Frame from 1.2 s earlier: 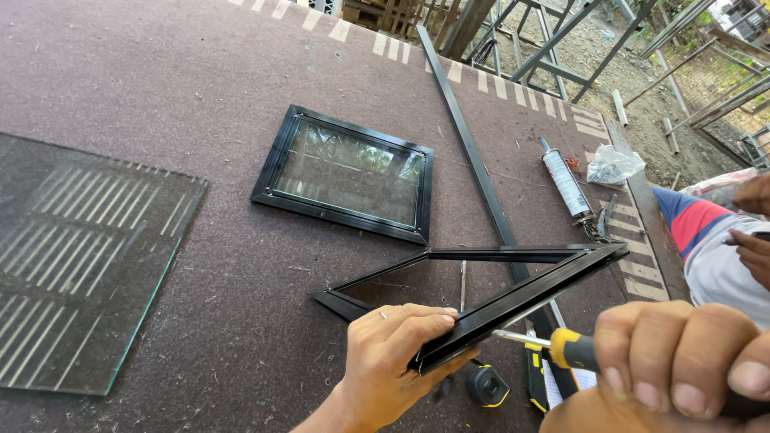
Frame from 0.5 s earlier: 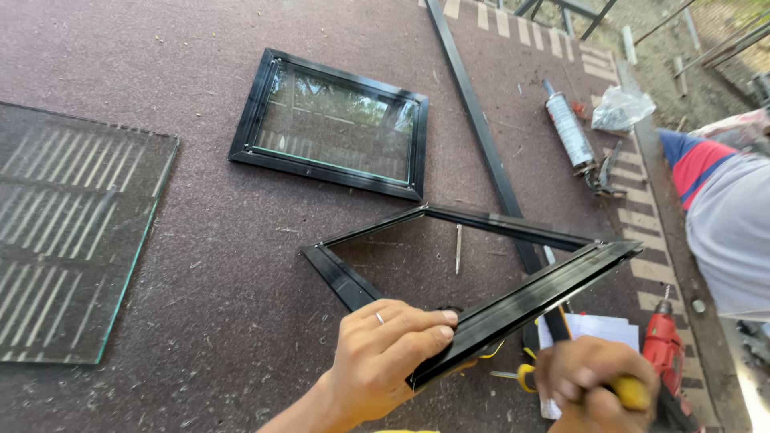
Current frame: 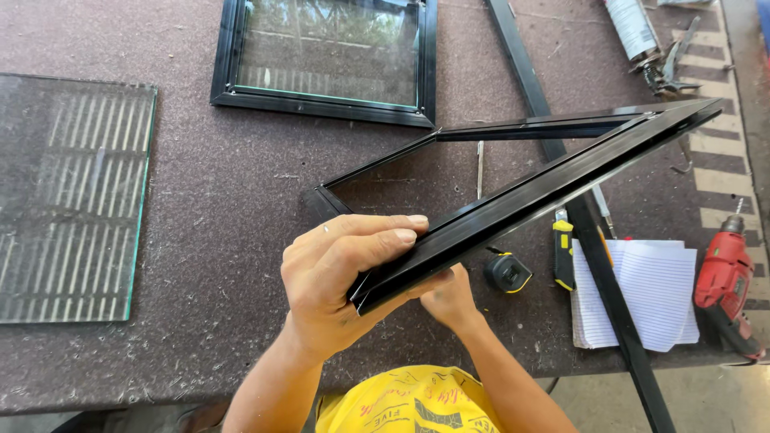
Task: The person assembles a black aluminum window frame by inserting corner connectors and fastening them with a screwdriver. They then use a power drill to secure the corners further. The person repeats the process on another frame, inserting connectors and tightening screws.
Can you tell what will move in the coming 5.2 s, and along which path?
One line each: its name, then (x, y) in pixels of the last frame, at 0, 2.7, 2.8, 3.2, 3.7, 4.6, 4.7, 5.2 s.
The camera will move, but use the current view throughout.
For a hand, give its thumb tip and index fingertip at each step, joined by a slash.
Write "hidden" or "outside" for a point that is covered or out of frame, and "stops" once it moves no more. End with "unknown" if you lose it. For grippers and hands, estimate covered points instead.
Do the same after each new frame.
black aluminum frame without glass: (499, 192) hidden (474, 193) (581, 276) (571, 304) (490, 322) (508, 329) (550, 321)
red power drill: (725, 279) (719, 284) (716, 282) hidden hidden outside outside outside
right hand: (402, 276)/(408, 260) (667, 322)/(722, 292) (660, 322)/(707, 289) unknown

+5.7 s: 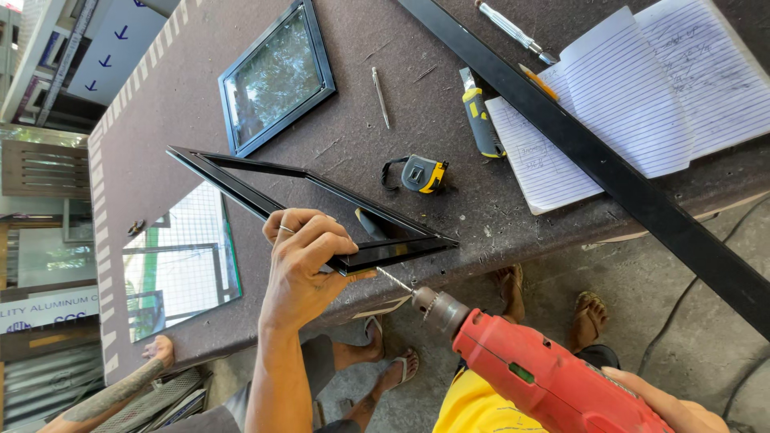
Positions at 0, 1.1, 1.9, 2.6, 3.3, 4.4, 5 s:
black aluminum frame without glass: (313, 213) (310, 207) (311, 210) (308, 220) (304, 219) (312, 213) (328, 215)
red power drill: (541, 375) (555, 363) (554, 343) (529, 355) (539, 368) (544, 358) (582, 364)
left hand: (375, 274)/(349, 252) (380, 265)/(355, 243) (373, 275)/(350, 259) (361, 284)/(346, 273) (373, 279)/(349, 263) (377, 278)/(349, 257) (366, 276)/(326, 240)
right hand: (613, 409)/(606, 352) (656, 409)/(625, 339) (620, 400)/(619, 312) (586, 412)/(573, 332) (611, 421)/(601, 350) (615, 408)/(601, 343) (612, 424)/(621, 370)

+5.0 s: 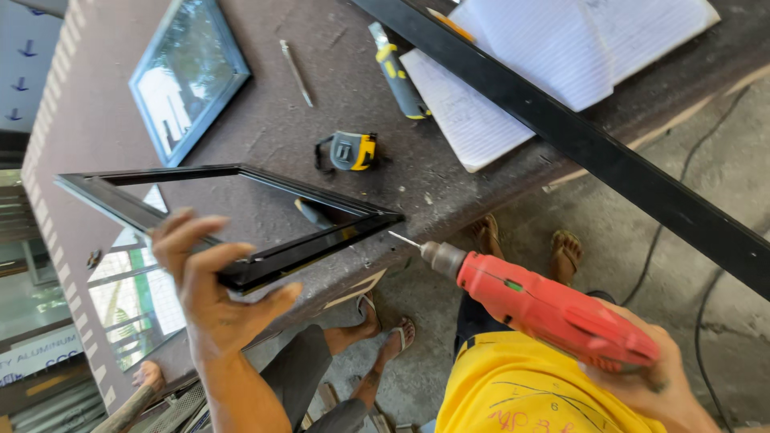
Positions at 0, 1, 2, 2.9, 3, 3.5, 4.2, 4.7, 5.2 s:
black aluminum frame without glass: (235, 219) (233, 217) (178, 243) (143, 221) (140, 218) (138, 219) (140, 288) (195, 249) (203, 224)
red power drill: (547, 313) (576, 249) outside stops
left hand: (295, 275)/(239, 246) (306, 238)/(227, 251) (236, 279)/(147, 281) (131, 244)/(56, 235) (127, 240)/(51, 232) (115, 239)/(37, 237) (120, 347)/(90, 360) (152, 314)/(161, 295) (171, 313)/(163, 265)
right hand: (586, 363)/(589, 310) (606, 316)/(592, 271) (433, 222)/(413, 208) (304, 199)/(292, 190) (303, 194)/(295, 185) (302, 182)/(294, 175) (262, 244)/(244, 206) (181, 341)/(131, 338) (167, 368)/(113, 373)

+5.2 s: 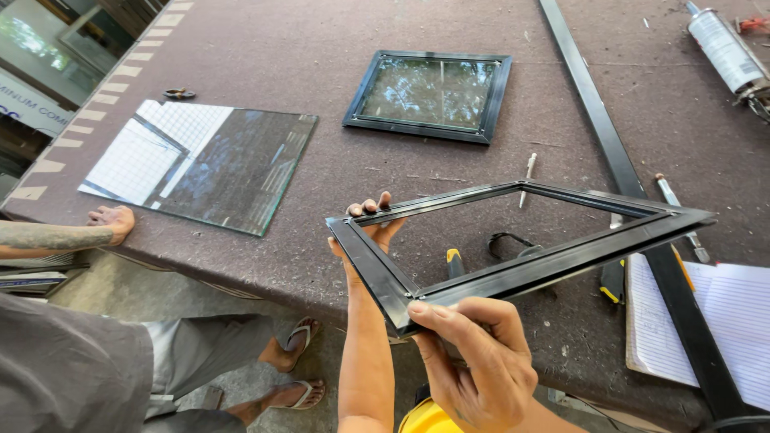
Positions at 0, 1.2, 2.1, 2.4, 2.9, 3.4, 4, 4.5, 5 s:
black aluminum frame without glass: (499, 244) (330, 212) (432, 174) (420, 182) stops
yellow and gray utility knife: (612, 274) (612, 274) (612, 274) (612, 274) (612, 274) (612, 274) (613, 327) (589, 339) (585, 328)
small dark plastic connector piece: hidden hidden (568, 329) (566, 327) (571, 339) (537, 316) (547, 308) (549, 319) (548, 319)
left hand: (326, 242)/(357, 205) (368, 269)/(350, 223) (471, 268)/(503, 237) (550, 310)/(554, 296) (560, 347)/(565, 333) (535, 316)/(538, 313) (538, 298)/(543, 292) (541, 308)/(558, 307) (541, 306)/(557, 304)
right hand: (414, 321)/(429, 303) (575, 313)/(580, 303) (565, 332)/(570, 331) (567, 337)/(579, 328) (581, 350)/(596, 341) (607, 289)/(621, 281) (619, 326)/(610, 304) (576, 345)/(572, 334) (570, 328)/(564, 323)

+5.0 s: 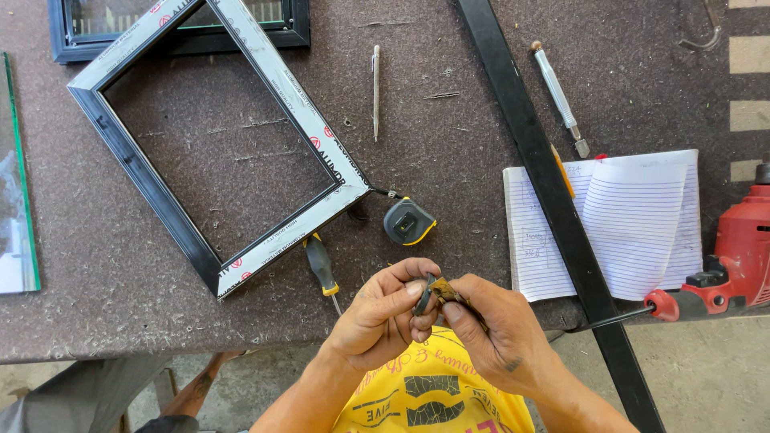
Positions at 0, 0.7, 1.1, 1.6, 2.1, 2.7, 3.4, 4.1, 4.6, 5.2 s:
yellow and gray utility knife: (463, 307) (465, 306) (464, 305) (474, 298) (458, 289) (478, 282) (471, 298) (471, 300) (483, 317) (481, 318)
small dark plastic connector piece: (425, 297) (432, 295) (433, 294) (434, 284) (419, 286) (425, 285) stops
left hand: (415, 284)/(433, 271) (424, 286)/(433, 273) (426, 285)/(440, 270) (423, 276)/(442, 260) (409, 277)/(429, 259) (415, 281)/(423, 254) (432, 292)/(431, 263) (437, 291)/(436, 267) (435, 290)/(432, 272) (436, 288)/(428, 276)
right hand: (448, 306)/(442, 298) (449, 300)/(439, 293) (452, 300)/(441, 297) (458, 293)/(448, 290) (444, 286)/(442, 281) (462, 280)/(456, 273) (455, 292)/(451, 293) (455, 296)/(455, 299) (458, 290)/(453, 296) (450, 293)/(465, 305)

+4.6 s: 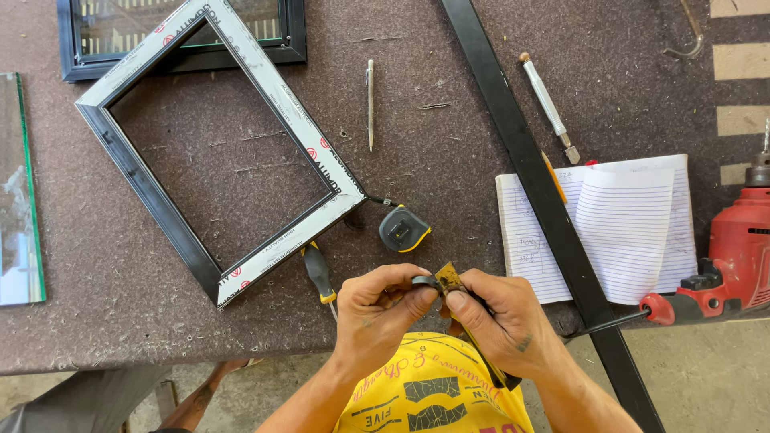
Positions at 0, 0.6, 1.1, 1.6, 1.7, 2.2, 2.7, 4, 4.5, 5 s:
yellow and gray utility knife: (476, 322) (476, 324) (484, 325) (475, 317) (472, 317) (477, 320) (471, 318) hidden (471, 234) (437, 277)
small dark plastic connector piece: (426, 283) (425, 288) (427, 288) (435, 285) (435, 284) (425, 289) (426, 285) (413, 275) (411, 268) (409, 266)
left hand: (430, 297)/(426, 278) (431, 294)/(424, 282) (430, 291)/(420, 282) (425, 293)/(426, 285) (422, 295)/(425, 285) (424, 289)/(416, 284) (419, 288)/(418, 282) (408, 278)/(396, 263) (402, 268)/(399, 253) (406, 271)/(393, 261)
right hand: (453, 296)/(448, 302) (445, 299)/(460, 311) (457, 296)/(457, 311) (448, 298)/(453, 305) (445, 298)/(453, 307) (451, 298)/(454, 307) (441, 292)/(450, 302) (450, 255)/(452, 234) (446, 219)/(454, 213) (431, 286)/(437, 265)

